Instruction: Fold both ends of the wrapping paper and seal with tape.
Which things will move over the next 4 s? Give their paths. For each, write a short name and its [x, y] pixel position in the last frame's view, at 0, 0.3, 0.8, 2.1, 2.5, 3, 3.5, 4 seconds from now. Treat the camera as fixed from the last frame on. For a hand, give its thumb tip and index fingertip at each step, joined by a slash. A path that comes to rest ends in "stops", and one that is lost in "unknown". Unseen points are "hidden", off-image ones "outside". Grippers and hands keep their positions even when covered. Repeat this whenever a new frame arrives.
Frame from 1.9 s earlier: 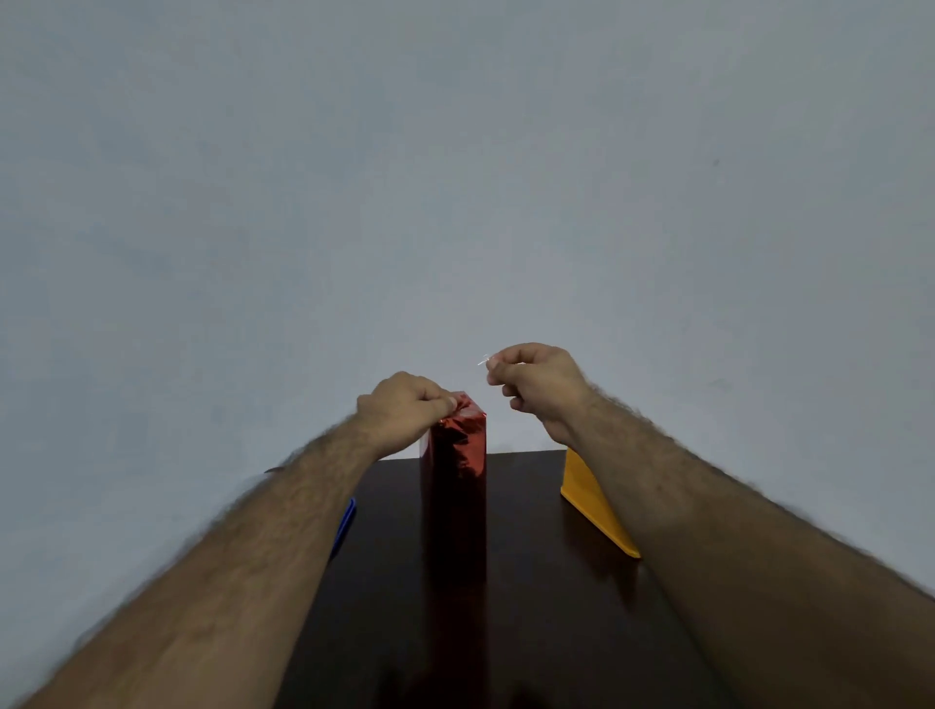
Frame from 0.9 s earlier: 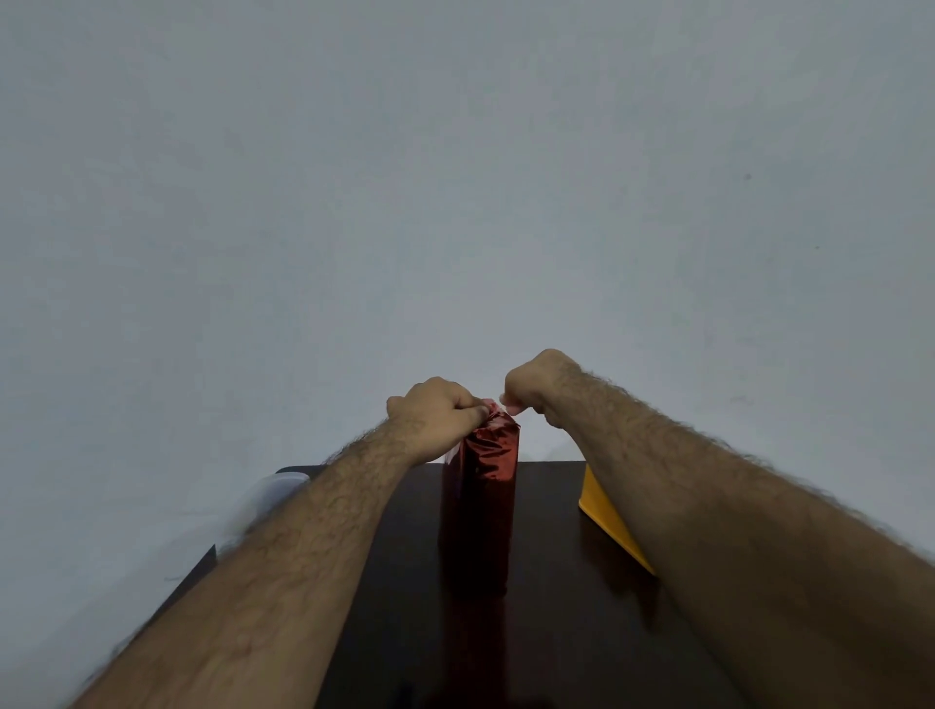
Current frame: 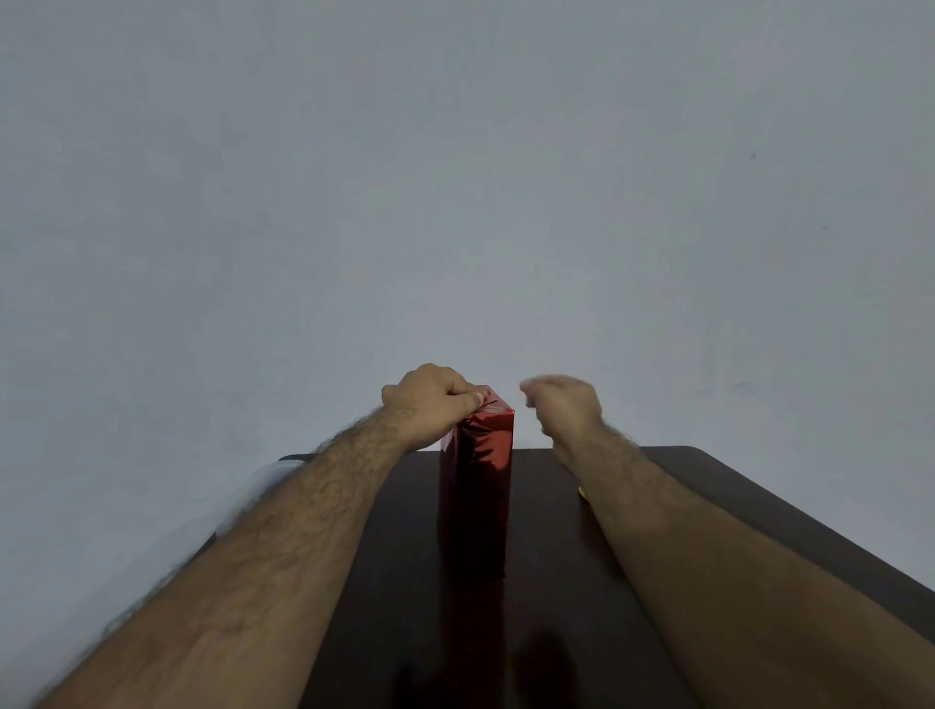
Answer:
red foil-wrapped box: [476, 482] [476, 485] [476, 485] [475, 486] [478, 487] [477, 487] [483, 480] [500, 450]
left hand: [479, 388]/[479, 406] [480, 389]/[478, 411] [481, 392]/[479, 410] [478, 391]/[497, 403] [483, 394]/[493, 409] [482, 389]/[490, 399] [470, 383]/[483, 360] [531, 484]/[487, 403]
right hand: [522, 392]/[524, 401] [503, 404]/[507, 420] [499, 383]/[480, 428] [501, 391]/[491, 421] [499, 410]/[498, 421] [495, 405]/[495, 415] [506, 383]/[506, 409] [551, 380]/[548, 403]

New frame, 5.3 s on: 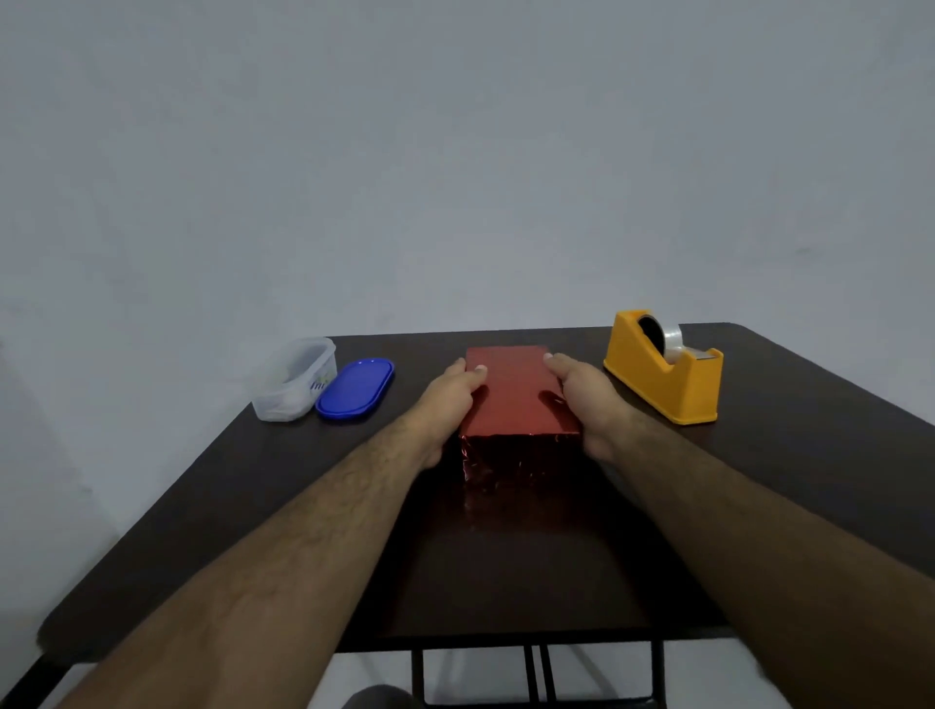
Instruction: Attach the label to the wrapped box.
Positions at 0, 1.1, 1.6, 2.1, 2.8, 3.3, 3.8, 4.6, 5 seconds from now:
white label with purple border: hidden hidden hidden [298, 375] [307, 311] hidden hidden hidden [368, 393]
pale yellow backing paper: hidden hidden hidden hidden hidden [366, 351] [360, 344] [381, 370] [374, 382]
clear plastic container: [294, 380] [281, 376] [282, 380] [280, 379] [278, 367] stops
left hand: [483, 364]/[473, 359] [313, 386]/[267, 371] [313, 384]/[269, 373] [312, 383]/[268, 372] [312, 389]/[264, 371] [322, 331]/[352, 346] [331, 348]/[322, 348] [359, 389]/[361, 370] [363, 399]/[365, 378]
right hand: [545, 360]/[525, 377] [296, 354]/[295, 358] unknown

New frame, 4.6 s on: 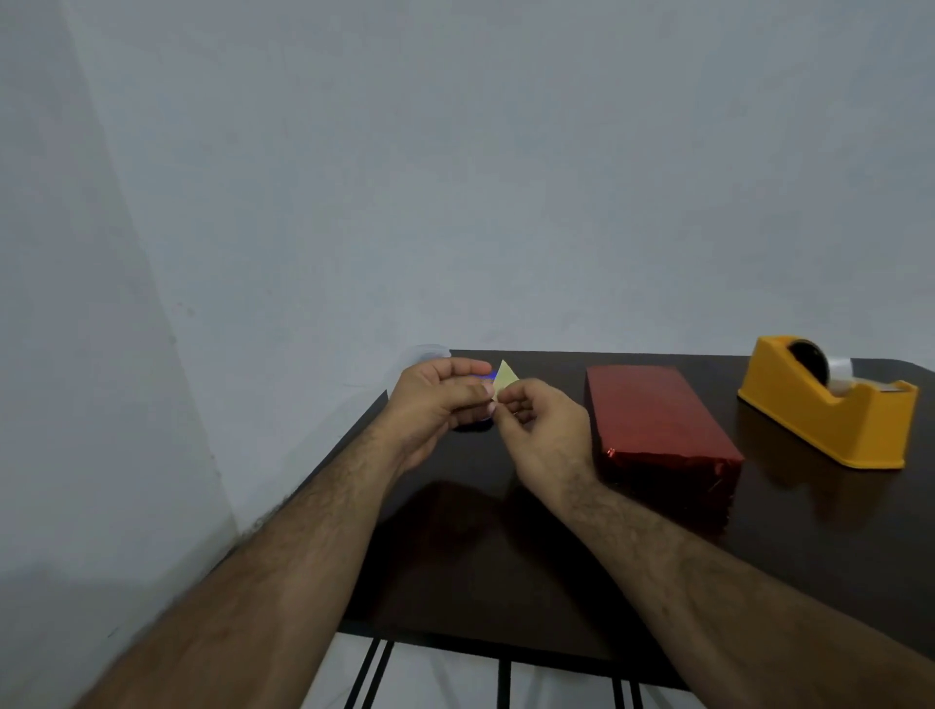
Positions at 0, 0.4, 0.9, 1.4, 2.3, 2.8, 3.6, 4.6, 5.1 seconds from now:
white label with purple border: hidden [495, 399] hidden hidden [469, 322] [511, 297] [629, 324] [628, 344] [632, 374]
pale yellow backing paper: [504, 379] [497, 390] [499, 389] [497, 395] [489, 474] stops
left hand: [488, 394]/[489, 376] [490, 405]/[492, 384] [474, 405]/[484, 385] [479, 410]/[474, 381] [454, 326]/[428, 288] [517, 337]/[514, 317] [581, 336]/[586, 344] [592, 357]/[592, 358] [598, 377]/[593, 378]
right hand: [496, 408]/[500, 404] [501, 411]/[500, 406] [511, 406]/[510, 416] [498, 409]/[498, 413] [504, 361]/[501, 366] [541, 322]/[532, 325] [670, 317]/[696, 330] [662, 344]/[677, 352] [666, 370]/[679, 377]

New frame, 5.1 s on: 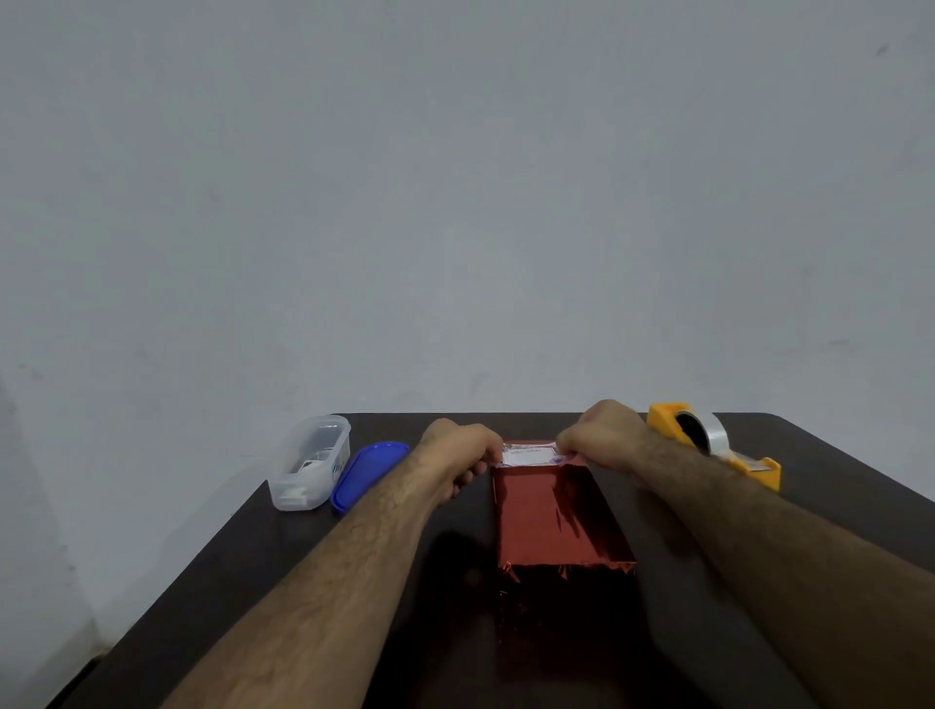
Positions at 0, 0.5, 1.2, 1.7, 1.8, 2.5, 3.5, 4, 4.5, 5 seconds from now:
blue plastic lid: [367, 472] [367, 472] [367, 472] [346, 477] [341, 476] [297, 458] [300, 447] [315, 444] [317, 448] [323, 450]
clear plastic container: [310, 463] [310, 463] [310, 463] [302, 457] [301, 455] [294, 454] [306, 480] [328, 485] stops
left hand: [498, 459]/[492, 460] [501, 448]/[503, 436] [426, 428]/[423, 428] [335, 476]/[270, 451] [329, 478]/[275, 463] [329, 483]/[288, 462] [329, 486]/[289, 459] [292, 451]/[288, 437] [283, 459]/[292, 453] [284, 460]/[294, 444]
right hand: [564, 448]/[577, 456] [561, 451]/[549, 439] [502, 439]/[494, 447] [335, 472]/[392, 479] [351, 474]/[386, 487] [299, 402]/[301, 447] [292, 455]/[314, 448] [318, 431]/[322, 417] [323, 435]/[319, 408] [322, 439]/[320, 419]

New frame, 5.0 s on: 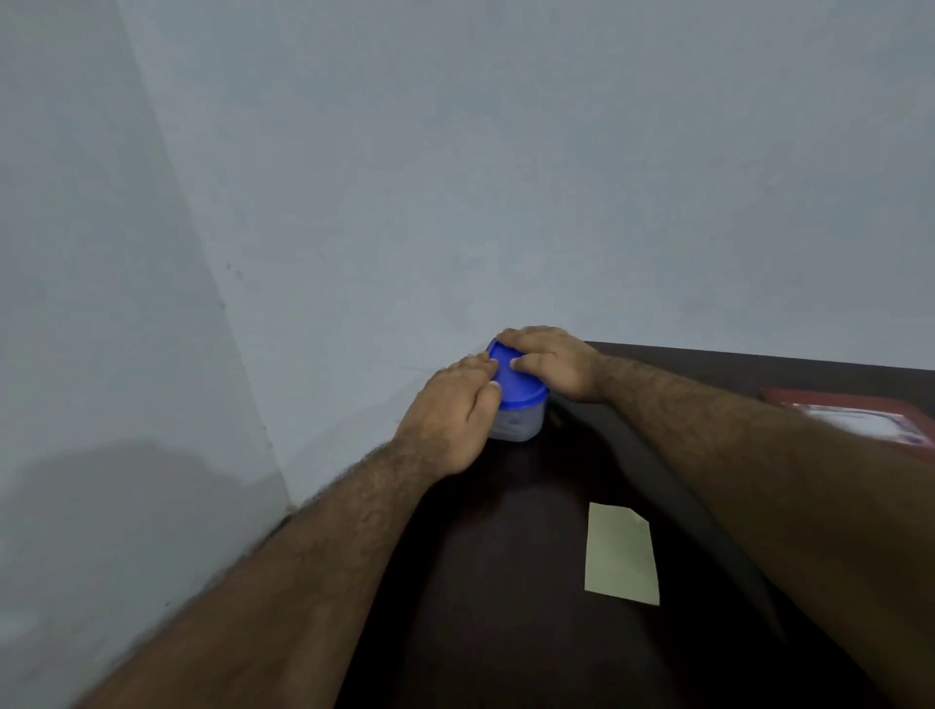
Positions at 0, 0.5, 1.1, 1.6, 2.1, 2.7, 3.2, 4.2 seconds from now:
red foil-wrapped box: [862, 421] [862, 421] [862, 421] [862, 421] outside [846, 411] [832, 392] [788, 402]
blue plastic lid: [516, 376] [516, 365] [516, 349] [526, 333] [505, 340] stops
clear plastic container: [517, 420] [516, 414] [512, 393] [522, 378] [506, 375] stops
left hand: [488, 383]/[487, 366] [499, 371]/[479, 339] [487, 369]/[487, 373] [524, 344]/[521, 324] [848, 494]/[808, 496] [786, 396]/[817, 412] [808, 364]/[761, 350] outside
right hand: [515, 362]/[506, 340] [552, 324]/[557, 343] [520, 356]/[548, 359] [604, 335]/[602, 339] outside [931, 415]/[911, 424] outside outside

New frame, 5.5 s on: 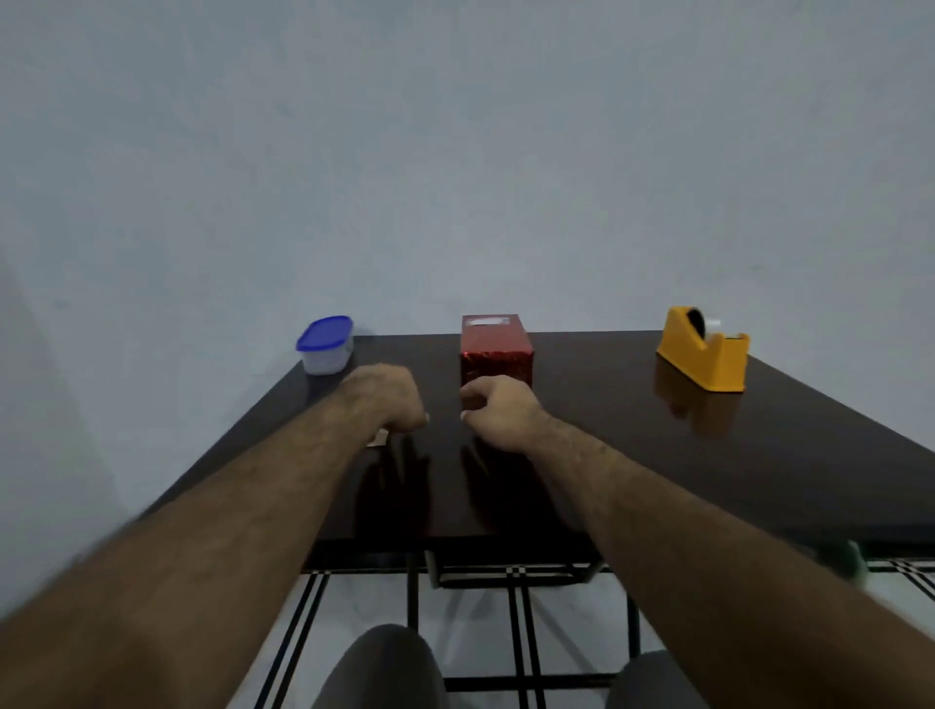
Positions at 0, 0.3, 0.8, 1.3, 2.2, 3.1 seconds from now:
pale yellow backing paper: [378, 439] [408, 442] [504, 262] [527, 199] [764, 200] [890, 353]
left hand: [415, 419]/[391, 417] [400, 438]/[391, 427] [493, 260]/[492, 259] [520, 190]/[527, 190] [767, 182]/[766, 174] [903, 339]/[895, 337]
right hand: [465, 418]/[462, 397] [433, 433]/[431, 406] [515, 266]/[505, 257] [535, 198]/[538, 188] [789, 176]/[785, 183] [904, 341]/[900, 337]

